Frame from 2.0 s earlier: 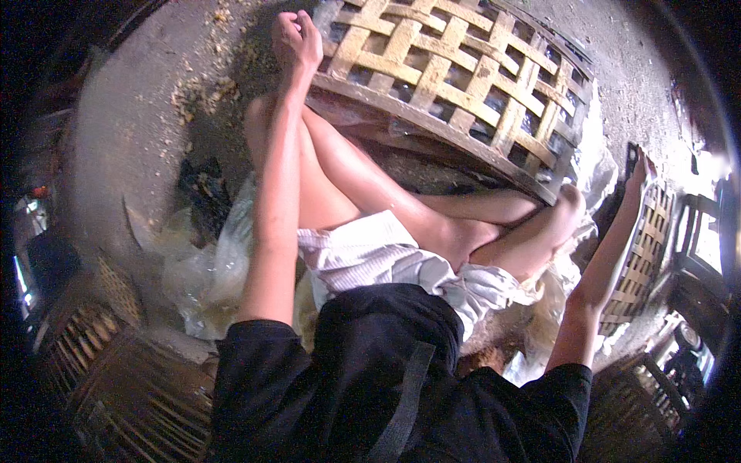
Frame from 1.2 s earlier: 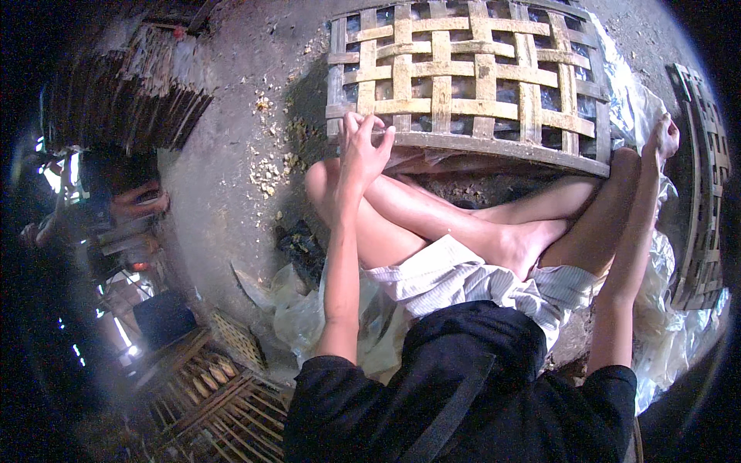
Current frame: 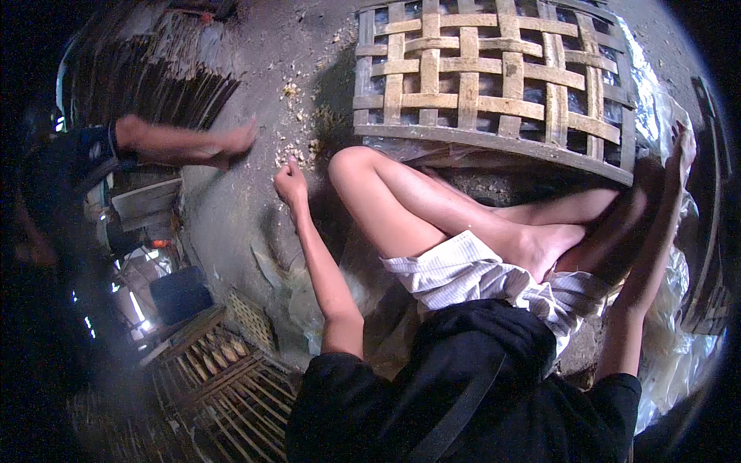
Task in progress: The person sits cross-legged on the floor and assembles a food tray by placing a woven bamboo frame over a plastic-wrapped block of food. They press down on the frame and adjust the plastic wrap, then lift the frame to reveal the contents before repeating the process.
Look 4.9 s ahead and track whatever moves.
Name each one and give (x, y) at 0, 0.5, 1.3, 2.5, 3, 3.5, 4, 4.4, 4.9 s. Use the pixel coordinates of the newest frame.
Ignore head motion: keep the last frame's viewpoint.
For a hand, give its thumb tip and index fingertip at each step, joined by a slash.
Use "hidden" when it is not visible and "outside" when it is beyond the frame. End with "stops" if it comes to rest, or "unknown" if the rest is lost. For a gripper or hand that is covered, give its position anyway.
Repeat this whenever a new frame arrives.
left hand: (292, 157)/(294, 174) (399, 113)/(380, 114) (313, 127)/(313, 150) (376, 125)/(371, 126) (369, 124)/(371, 120) (398, 126)/(392, 115) (421, 128)/(414, 121) (408, 118)/(409, 115) (423, 150)/(399, 123)
right hand: (687, 127)/(680, 117) (691, 128)/(687, 119) (678, 125)/(673, 118) (686, 122)/(681, 115) (677, 121)/(672, 117) (672, 122)/(671, 114) (680, 128)/(678, 118) (673, 111)/(669, 103) (561, 173)/(568, 136)

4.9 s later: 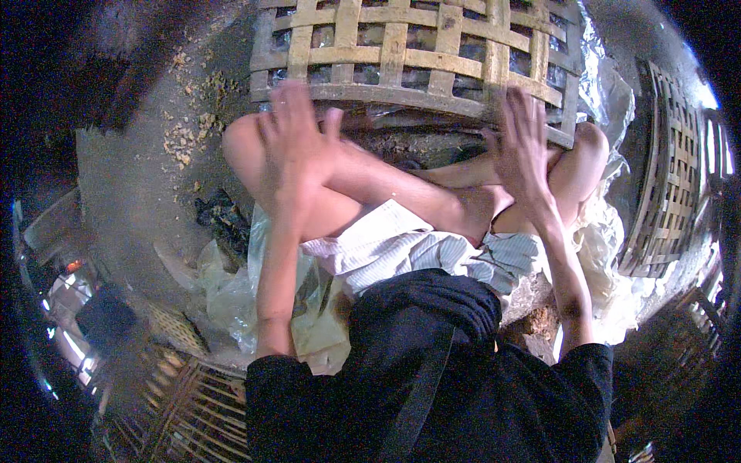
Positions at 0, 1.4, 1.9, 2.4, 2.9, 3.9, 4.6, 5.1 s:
left hand: (328, 111)/(299, 81) (442, 114)/(431, 86) (446, 113)/(433, 91) (440, 113)/(436, 79) (431, 114)/(437, 81) (433, 123)/(435, 73) (437, 130)/(452, 95) (460, 139)/(461, 85)
right hand: (490, 132)/(501, 95) (497, 143)/(511, 138) (473, 138)/(508, 125) (471, 149)/(498, 129) (441, 144)/(485, 122) (498, 123)/(514, 100) (459, 125)/(460, 102) (505, 115)/(511, 95)

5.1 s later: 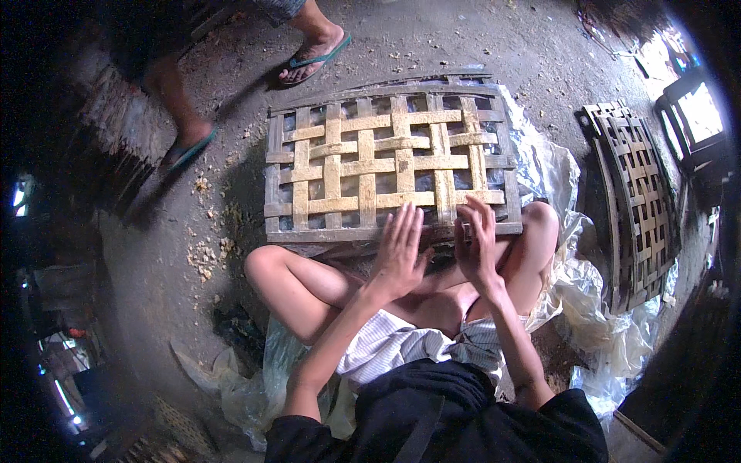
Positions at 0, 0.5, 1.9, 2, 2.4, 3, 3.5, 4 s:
left hand: (429, 254)/(421, 211) (389, 208)/(384, 186) (394, 207)/(382, 187) (392, 208)/(380, 188) (393, 208)/(380, 188) (393, 206)/(382, 187) (380, 211)/(368, 194) (388, 207)/(376, 189)
right hand: (459, 226)/(460, 209) (437, 95)/(457, 78) (535, 64)/(540, 69) (515, 68)/(513, 58) (469, 107)/(451, 94) (478, 100)/(460, 94) (485, 85)/(484, 77) (449, 84)/(448, 75)

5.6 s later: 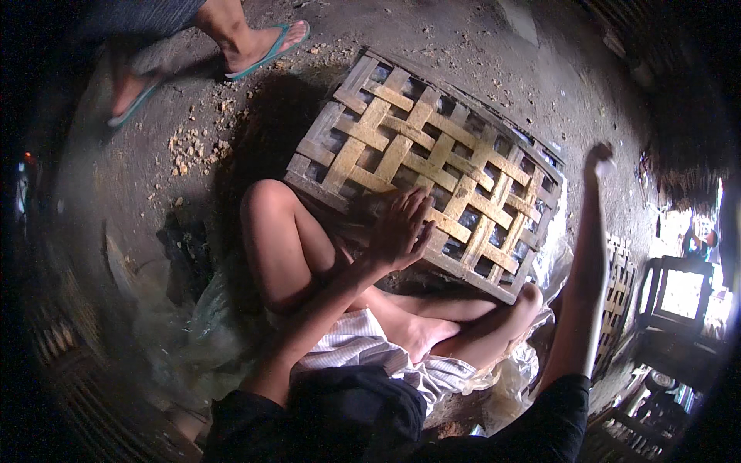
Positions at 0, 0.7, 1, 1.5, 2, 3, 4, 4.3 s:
left hand: (432, 224)/(428, 195) (429, 224)/(423, 196) (428, 225)/(422, 196) (434, 227)/(430, 199) (431, 226)/(431, 198) (415, 226)/(409, 198) (352, 120)/(329, 103) (350, 130)/(319, 110)
right hand: (568, 133)/(568, 127) (444, 82)/(453, 76) (446, 85)/(450, 80) (587, 136)/(589, 146) (423, 70)/(439, 59) (380, 69)/(388, 61) (522, 212)/(535, 219) (529, 228)/(541, 232)

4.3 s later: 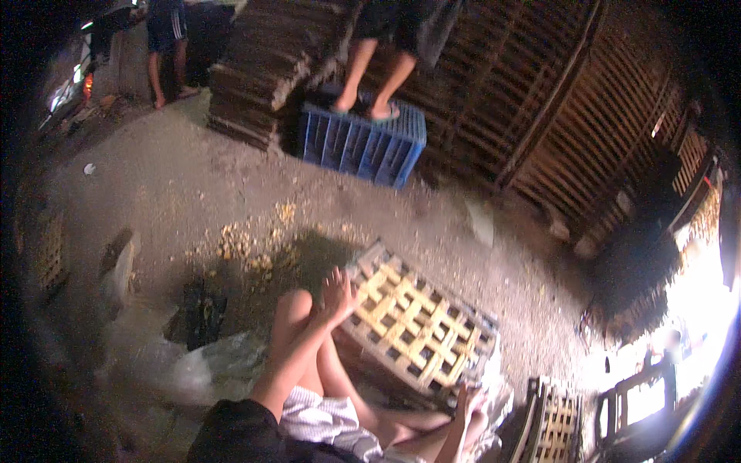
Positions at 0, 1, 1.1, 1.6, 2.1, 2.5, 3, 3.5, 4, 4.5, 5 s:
translucent white plastic sheet: (501, 399) (501, 399) (501, 399) (501, 399) (501, 399) (501, 399) (485, 421) (502, 444) (515, 433) outside outside
crumpled yellowish plastic sheet: (480, 452) (480, 452) (480, 452) (480, 452) outside outside outside stops
left hand: (357, 289)/(342, 269) (344, 288)/(330, 283) (352, 290)/(338, 281) (365, 291)/(365, 279) (365, 294)/(366, 284) (360, 295)/(362, 284) (360, 303)/(364, 289) (367, 301)/(367, 290) (432, 319)/(438, 307) (551, 422)/(561, 414) outside
right hand: (469, 374)/(479, 377) (480, 368)/(488, 369) (485, 371)/(494, 372) (475, 446)/(487, 452) outside outside outside outside (530, 409)/(532, 402) (575, 456)/(569, 459) outside

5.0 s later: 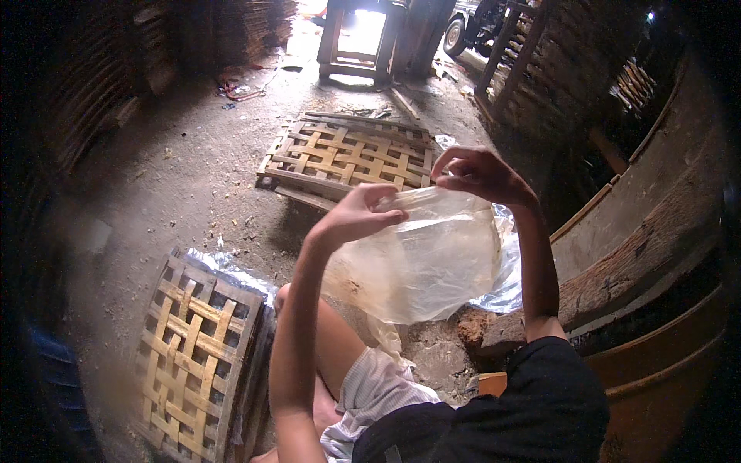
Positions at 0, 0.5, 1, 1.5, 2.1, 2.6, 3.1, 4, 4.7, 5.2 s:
translucent white plastic sheet: (423, 255) (390, 227) (352, 199) (320, 201) (338, 218) (326, 217) (326, 217) (326, 217) (326, 217) hidden
translucent cream plastic sheet: (469, 247) (469, 247) (469, 247) (469, 247) (483, 241) (393, 252) (364, 248) (404, 233) (444, 230) (315, 206)
left hand: (408, 218)/(404, 200) (319, 181)/(308, 161) (258, 155)/(263, 151) (230, 199)/(234, 180) (304, 286)/(291, 259) (353, 259)/(327, 233) (306, 210)/(306, 214) (350, 183)/(349, 179) (378, 214)/(378, 210) (202, 122)/(199, 122)
right hand: (440, 188)/(439, 177) (463, 160)/(465, 154) (454, 147)/(457, 144) (414, 192)/(421, 149) (521, 222)/(524, 221) (411, 171)/(411, 163) (431, 216)/(427, 211) (479, 176)/(479, 179) (534, 215)/(535, 213) (459, 103)/(438, 98)

